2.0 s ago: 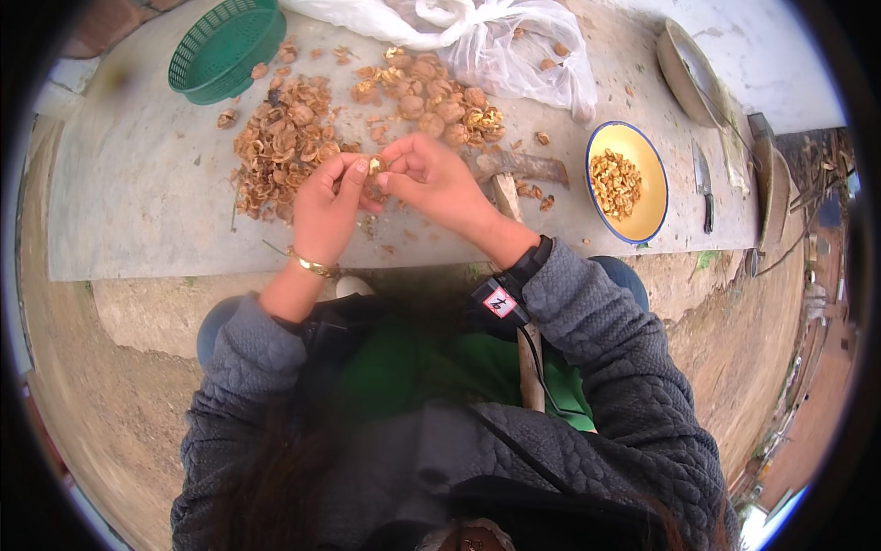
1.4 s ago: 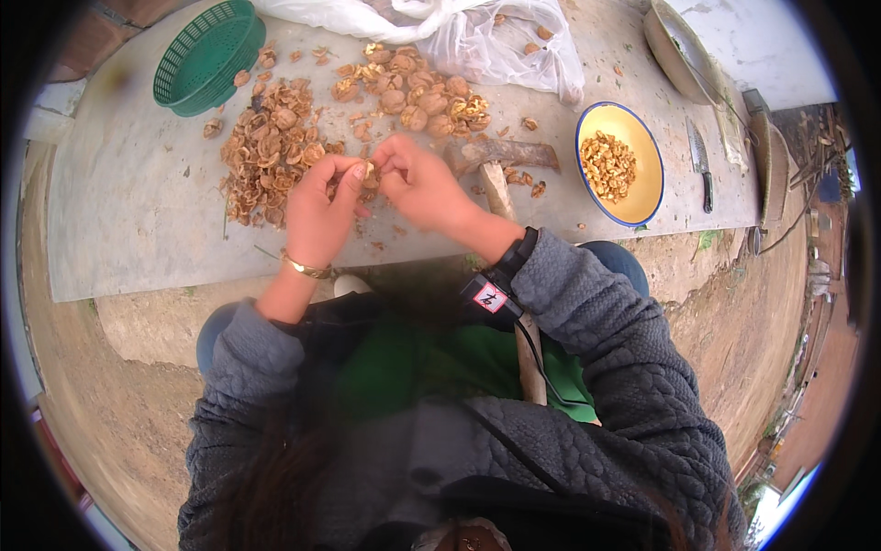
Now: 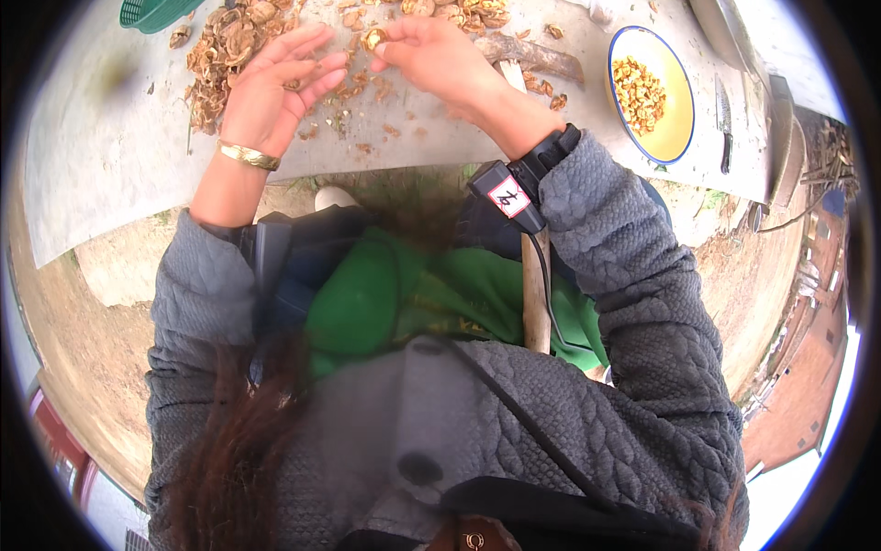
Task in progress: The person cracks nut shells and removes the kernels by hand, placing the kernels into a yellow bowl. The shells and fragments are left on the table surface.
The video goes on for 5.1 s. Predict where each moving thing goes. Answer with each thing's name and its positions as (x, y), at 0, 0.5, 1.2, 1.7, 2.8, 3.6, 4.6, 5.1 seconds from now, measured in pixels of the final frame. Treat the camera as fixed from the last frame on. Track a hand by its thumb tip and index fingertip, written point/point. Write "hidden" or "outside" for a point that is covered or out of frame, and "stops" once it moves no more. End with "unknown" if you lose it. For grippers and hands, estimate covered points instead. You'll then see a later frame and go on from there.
left hand: (305, 53)/(322, 28) (313, 56)/(337, 30) (353, 70)/(366, 42) (343, 29)/(352, 17) (430, 222)/(432, 223) (492, 110)/(510, 92) (460, 196)/(455, 194) (440, 234)/(439, 229)
right hand: (373, 50)/(372, 49) (390, 63)/(395, 48) (391, 70)/(384, 69) (415, 96)/(408, 94) (582, 63)/(588, 74) (616, 70)/(599, 84) (769, 87)/(754, 76) (551, 66)/(531, 70)

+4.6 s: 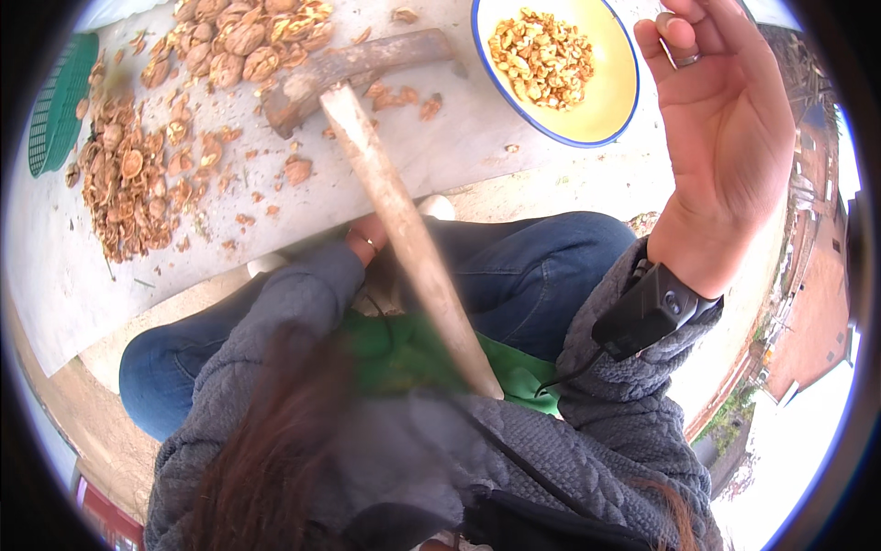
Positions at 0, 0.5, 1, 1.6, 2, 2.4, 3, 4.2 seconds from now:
hammer with wooden handle: (390, 186) (390, 186) (390, 186) (383, 178) (294, 202) (203, 200) (195, 197) (332, 240)
cracked walnut piece: hidden hidden hidden hidden (212, 118) (202, 121) (210, 116) (138, 107)
left hand: (400, 214)/(397, 212) (357, 287)/(354, 282) (123, 177)/(129, 162) (207, 125)/(192, 112) (221, 123)/(212, 114) (216, 126)/(207, 122) (211, 120)/(200, 120) (134, 108)/(142, 96)
right hand: outside (329, 102)/(318, 114) (534, 17)/(507, 23) (379, 176)/(398, 174) (314, 204)/(328, 187) (259, 201)/(262, 150) (252, 197)/(262, 147) (362, 228)/(365, 217)

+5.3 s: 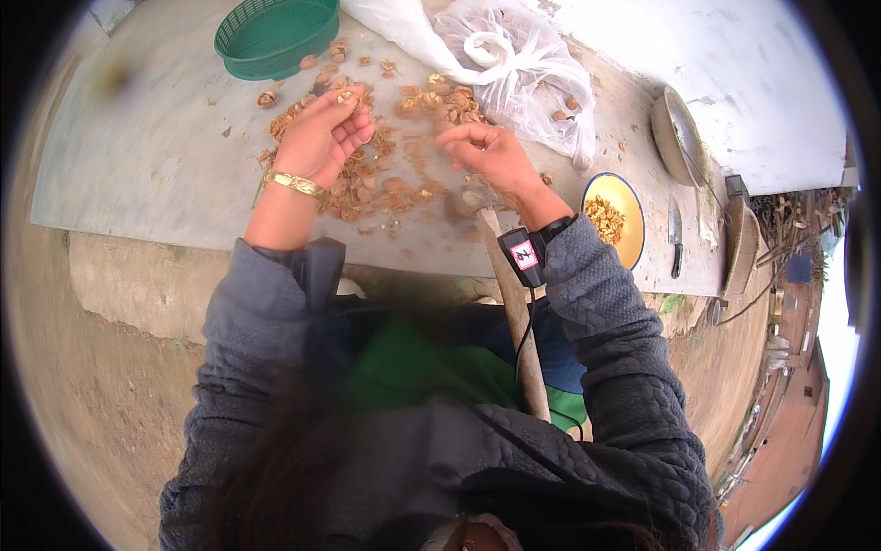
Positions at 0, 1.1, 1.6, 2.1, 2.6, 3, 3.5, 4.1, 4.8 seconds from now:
cracked walnut piece: (344, 96) (299, 105) (364, 128) (417, 163) (434, 148) (423, 166) (427, 158) (392, 170) hidden
left hand: (348, 97)/(360, 93) (295, 90)/(305, 83) (357, 120)/(368, 115) (404, 154)/(423, 154) (406, 152)/(424, 154) (414, 155)/(424, 163) (405, 158)/(415, 161) (382, 138)/(410, 151) (417, 155)/(427, 141)
right hand: (448, 146)/(441, 144) (382, 157)/(383, 156) (439, 130)/(428, 132) (428, 171)/(426, 151) (449, 151)/(439, 147) (430, 170)/(425, 149) (436, 169)/(432, 148) (454, 147)/(431, 162) (427, 168)/(430, 155)

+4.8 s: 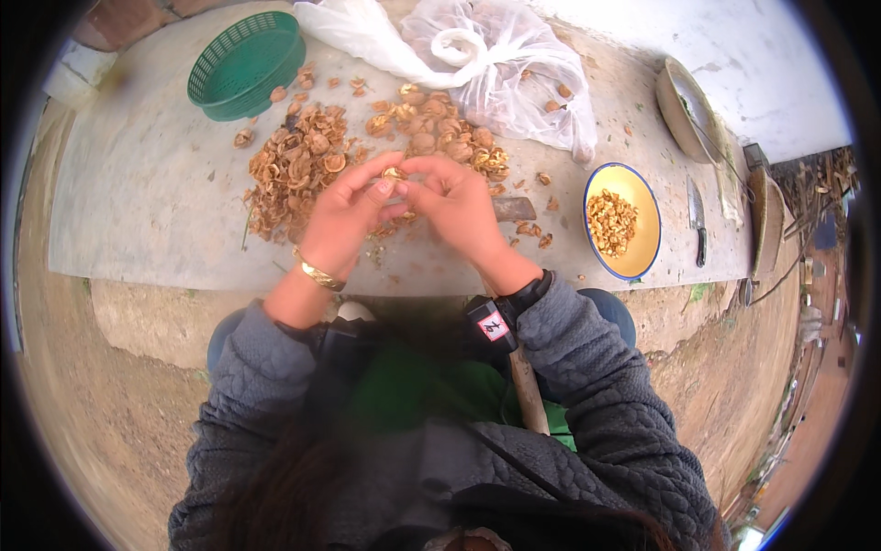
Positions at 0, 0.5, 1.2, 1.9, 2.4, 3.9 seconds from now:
cracked walnut piece: (392, 176) (399, 191) (398, 206) (388, 195) (388, 202) (360, 177)
left hand: (385, 179)/(397, 160) (394, 203)/(406, 176) (391, 215)/(406, 191) (383, 208)/(390, 176) (386, 218)/(394, 189) (350, 163)/(363, 166)
right hand: (400, 190)/(403, 174) (408, 189)/(406, 195) (400, 201)/(391, 205) (401, 192)/(392, 202) (398, 205)/(391, 212) (649, 184)/(628, 164)

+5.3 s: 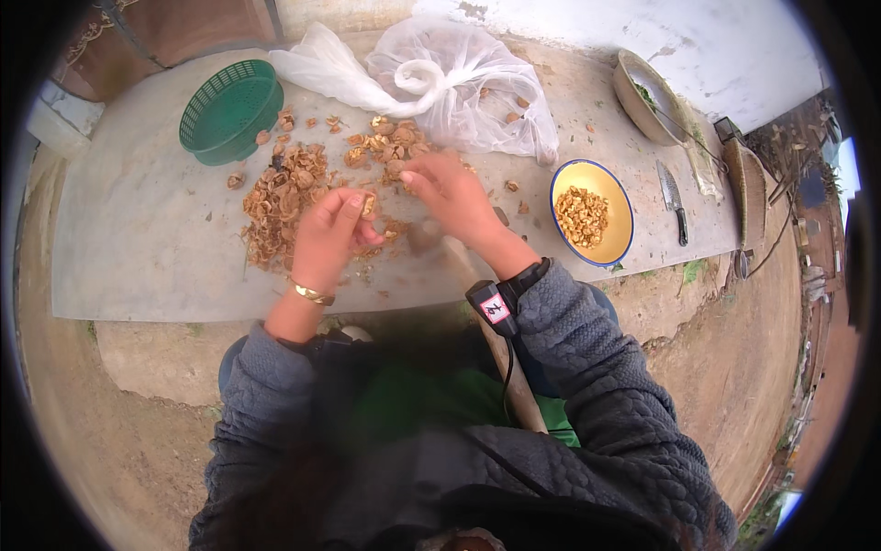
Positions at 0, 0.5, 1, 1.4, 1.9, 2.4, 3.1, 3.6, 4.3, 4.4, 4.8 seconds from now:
cracked walnut piece: (369, 207) (381, 213) (374, 223) (384, 211) (386, 222) (391, 221) (385, 223) (384, 205) (390, 216) stops
left hand: (357, 195)/(372, 196) (366, 203)/(376, 211) (366, 213)/(374, 222) (370, 204)/(376, 207) (384, 221)/(393, 211) (382, 224)/(391, 213) (374, 220)/(378, 213) (375, 216)/(379, 197) (381, 228)/(391, 202) (380, 228)/(390, 204) (381, 227)/(386, 208)
right hand: (415, 171)/(413, 179) (386, 199)/(391, 206) (400, 181)/(398, 187) (383, 222)/(373, 197) (395, 241)/(385, 214) (397, 237)/(402, 217) (390, 235)/(382, 208) (399, 208)/(384, 199) (393, 215)/(384, 224) (393, 217)/(382, 226) (401, 211)/(383, 219)

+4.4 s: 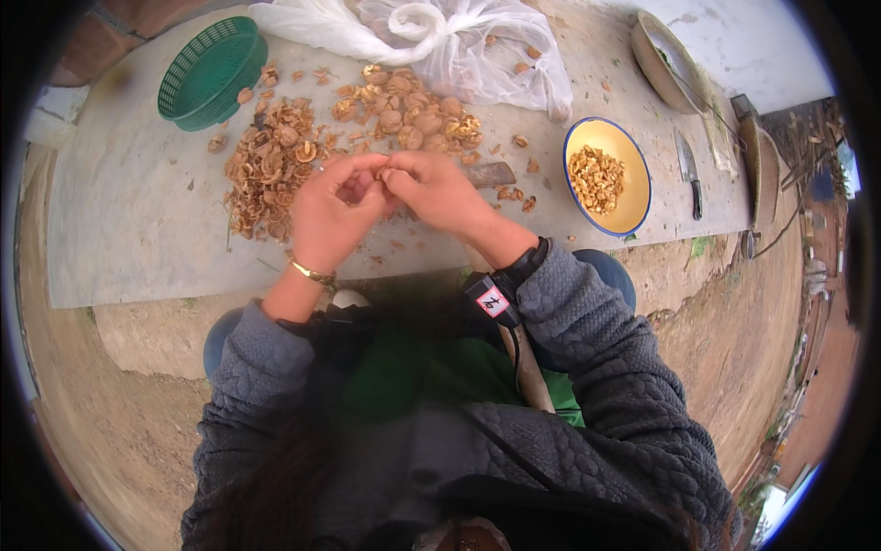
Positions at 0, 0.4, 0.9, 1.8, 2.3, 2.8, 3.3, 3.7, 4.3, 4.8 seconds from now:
left hand: (371, 188)/(381, 160) (371, 187)/(377, 165) (372, 191)/(375, 169) (366, 184)/(372, 162) (362, 180)/(367, 164) (370, 180)/(372, 159) (377, 186)/(385, 167) (331, 154)/(328, 135) (305, 153)/(302, 143) (303, 155)/(303, 148)
right hand: (385, 175)/(372, 185) (393, 168)/(373, 178) (383, 169)/(368, 175) (386, 170)/(370, 171) (383, 167)/(368, 169) (384, 164)/(370, 165) (388, 170)/(375, 165) (407, 167)/(387, 165) (436, 140)/(395, 154) (432, 136)/(392, 160)

